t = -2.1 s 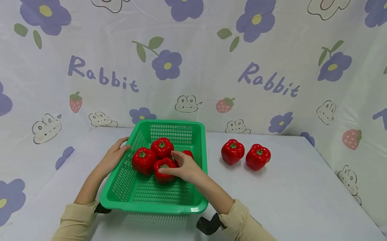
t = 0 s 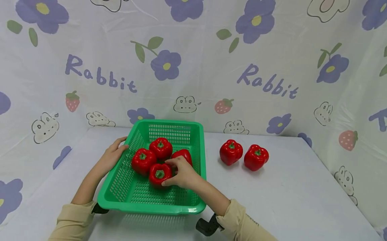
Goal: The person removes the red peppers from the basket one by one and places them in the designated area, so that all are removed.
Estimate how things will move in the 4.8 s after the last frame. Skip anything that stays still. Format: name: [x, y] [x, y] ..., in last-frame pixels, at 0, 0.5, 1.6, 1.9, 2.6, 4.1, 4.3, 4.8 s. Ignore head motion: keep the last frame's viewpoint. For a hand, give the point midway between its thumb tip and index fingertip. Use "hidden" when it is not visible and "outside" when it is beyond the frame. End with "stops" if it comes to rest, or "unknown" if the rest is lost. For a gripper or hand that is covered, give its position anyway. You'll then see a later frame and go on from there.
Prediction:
red bell pepper: [160, 175] [160, 177] [158, 171] [163, 162] [201, 141] [282, 154] [281, 158] [279, 161]
right hand: [170, 168] [169, 171] [167, 164] [172, 156] [209, 139] [284, 149] [283, 153] [280, 155]

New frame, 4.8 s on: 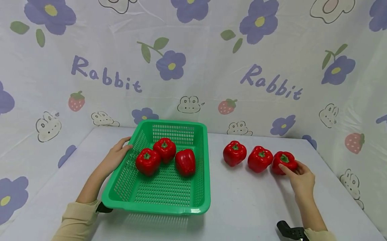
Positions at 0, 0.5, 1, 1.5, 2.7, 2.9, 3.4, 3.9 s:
right hand: [284, 157] [282, 157] [286, 151] [269, 138] [214, 132] [208, 132] [195, 133] [192, 139]

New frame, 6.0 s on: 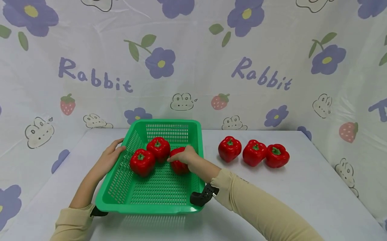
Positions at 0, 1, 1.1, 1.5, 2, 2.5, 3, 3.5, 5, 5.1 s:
red bell pepper: [179, 161] [176, 151] [177, 149] [181, 148] [198, 146] [221, 154] [227, 167] [226, 173] [235, 173] [235, 173]
right hand: [183, 151] [182, 143] [182, 142] [187, 139] [205, 138] [225, 146] [229, 159] [229, 165] [239, 161] [240, 158]

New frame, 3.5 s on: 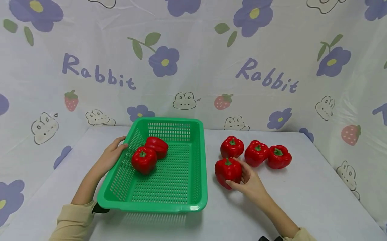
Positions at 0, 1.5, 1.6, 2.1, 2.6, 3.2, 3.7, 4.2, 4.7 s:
red bell pepper: [228, 173] [237, 172] stops
right hand: [230, 165] [241, 162] [241, 158] [234, 144] [219, 132] [202, 121] [189, 113] [176, 114] [160, 126]

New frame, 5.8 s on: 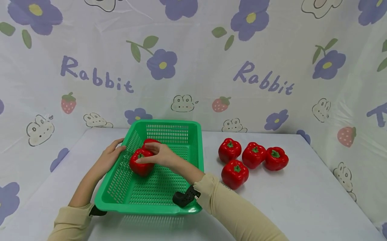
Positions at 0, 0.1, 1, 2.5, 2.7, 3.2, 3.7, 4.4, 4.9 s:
red bell pepper: [142, 162] [142, 162] [140, 164] [139, 166] [139, 164] [140, 155] [140, 146] [160, 137] [185, 137]
right hand: [150, 149] [150, 149] [150, 155] [150, 156] [150, 155] [151, 147] [152, 140] [171, 133] [194, 133]

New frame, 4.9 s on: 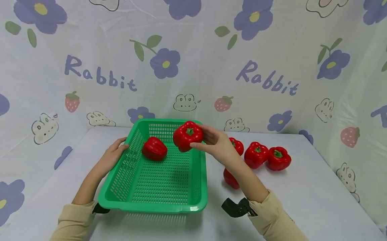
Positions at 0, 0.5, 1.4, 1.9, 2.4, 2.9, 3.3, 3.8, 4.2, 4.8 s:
red bell pepper: [187, 137] [214, 139] [261, 153] [266, 165] [263, 175] stops
right hand: [197, 133] [222, 136] [267, 148] [270, 160] [265, 168] [265, 168] [265, 167] [263, 160] [262, 155] [250, 146]

